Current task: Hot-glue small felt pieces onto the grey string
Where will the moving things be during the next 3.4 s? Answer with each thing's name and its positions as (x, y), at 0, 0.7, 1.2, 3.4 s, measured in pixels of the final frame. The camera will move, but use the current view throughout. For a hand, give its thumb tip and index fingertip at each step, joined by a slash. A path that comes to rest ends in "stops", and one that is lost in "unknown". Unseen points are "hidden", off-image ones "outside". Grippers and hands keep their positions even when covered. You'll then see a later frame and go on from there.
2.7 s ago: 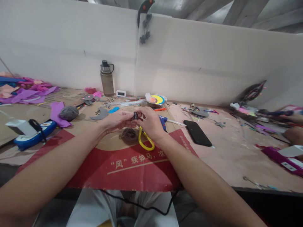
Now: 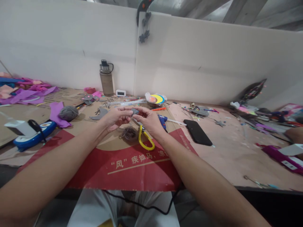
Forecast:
left hand: (134, 113)/(134, 111) (134, 110)/(134, 113) (135, 112)/(135, 110) (125, 102)/(124, 105)
right hand: (133, 115)/(131, 108) (133, 116)/(132, 108) (136, 112)/(137, 111) (138, 111)/(138, 111)

